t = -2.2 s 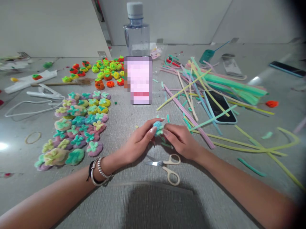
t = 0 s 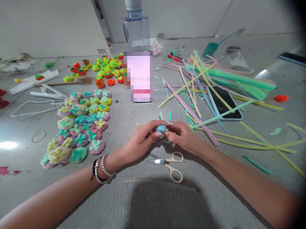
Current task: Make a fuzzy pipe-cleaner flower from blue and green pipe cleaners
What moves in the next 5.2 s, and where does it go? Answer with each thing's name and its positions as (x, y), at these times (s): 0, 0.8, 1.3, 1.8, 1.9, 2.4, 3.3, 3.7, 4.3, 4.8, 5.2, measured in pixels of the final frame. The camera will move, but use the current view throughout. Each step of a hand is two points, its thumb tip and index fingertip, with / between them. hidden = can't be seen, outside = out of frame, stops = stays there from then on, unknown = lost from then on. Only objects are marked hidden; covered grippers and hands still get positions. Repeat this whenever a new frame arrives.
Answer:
blue and green pipe-cleaner flower: (161, 129) (158, 124) (159, 128) (158, 130) (159, 130) (159, 130) (159, 130) (161, 131) (160, 132) (159, 128) (161, 130)
left hand: (162, 131)/(167, 126) (153, 120)/(161, 119) (157, 123)/(166, 125) (157, 122)/(168, 127) (157, 123)/(168, 128) (158, 124)/(168, 127) (159, 126)/(167, 127) (159, 128)/(169, 128) (160, 128)/(164, 139) (156, 122)/(164, 129) (158, 124)/(165, 129)
right hand: (163, 134)/(165, 138) (167, 130)/(166, 126) (164, 131)/(162, 129) (164, 134)/(160, 133) (163, 136)/(161, 134) (162, 136)/(163, 134) (164, 134)/(163, 134) (164, 132)/(165, 129) (160, 134)/(158, 126) (158, 138)/(157, 118) (158, 138)/(156, 122)

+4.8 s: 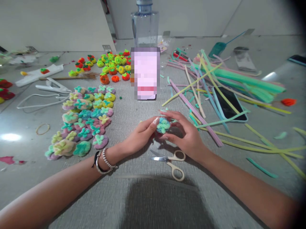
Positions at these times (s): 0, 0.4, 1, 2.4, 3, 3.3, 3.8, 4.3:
left hand: (161, 119)/(168, 127) (162, 121)/(168, 127) (163, 123)/(171, 126) (160, 117)/(164, 116) (158, 119)/(162, 121) stops
right hand: (161, 135)/(162, 115) (161, 135)/(160, 119) (165, 129)/(160, 119) (160, 135)/(165, 116) (169, 130)/(167, 124) (169, 132)/(167, 125) (169, 132)/(168, 128) (172, 130)/(171, 125)

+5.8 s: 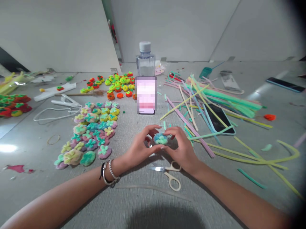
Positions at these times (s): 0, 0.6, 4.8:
blue and green pipe-cleaner flower: (161, 139) (147, 131) hidden
left hand: (165, 147)/(161, 129) (148, 134)/(154, 124) unknown
right hand: (162, 143)/(164, 136) (166, 137)/(165, 129) (165, 144)/(158, 137)

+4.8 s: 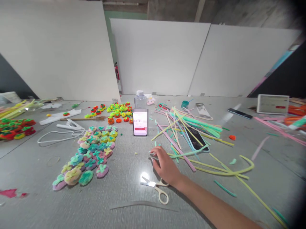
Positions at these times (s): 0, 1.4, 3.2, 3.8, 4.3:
translucent glue stick: (144, 203) (144, 203) (142, 172) (148, 176) (137, 163)

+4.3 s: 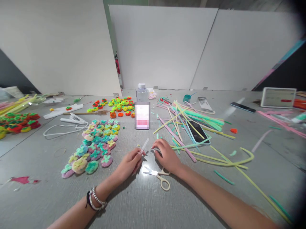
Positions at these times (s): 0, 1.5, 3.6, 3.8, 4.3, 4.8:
translucent glue stick: (139, 155) (129, 161) (142, 155) (142, 154) (145, 158) (144, 158)
yellow pipe cleaner: (230, 164) (230, 164) (274, 98) (182, 139) (201, 132) hidden
left hand: (143, 152)/(145, 157) (135, 144)/(138, 148) (143, 150)/(144, 160) (142, 150)/(144, 160) (145, 152)/(146, 162) (145, 153)/(146, 163)
right hand: (155, 151)/(152, 150) (161, 144)/(157, 143) (229, 126)/(213, 117) (182, 142)/(173, 141) (195, 130)/(184, 126) unknown

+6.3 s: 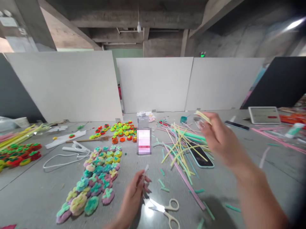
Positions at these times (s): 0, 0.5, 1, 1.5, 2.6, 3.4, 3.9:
translucent glue stick: (142, 180) (154, 142) (136, 133) (145, 135) (149, 138) stops
yellow pipe cleaner: (203, 118) (192, 152) (187, 149) (173, 162) (170, 160) (168, 162) (161, 144)
left hand: (145, 177)/(147, 173) (161, 140)/(162, 137) (139, 132)/(135, 113) (147, 137)/(146, 116) (150, 140)/(155, 126) (151, 138)/(155, 130) (156, 139)/(164, 132)
right hand: (200, 124)/(196, 115) (182, 141)/(169, 131) (174, 122)/(166, 116) (154, 130)/(145, 130) (157, 128)/(154, 134) (154, 129)/(153, 137) (156, 133)/(160, 142)

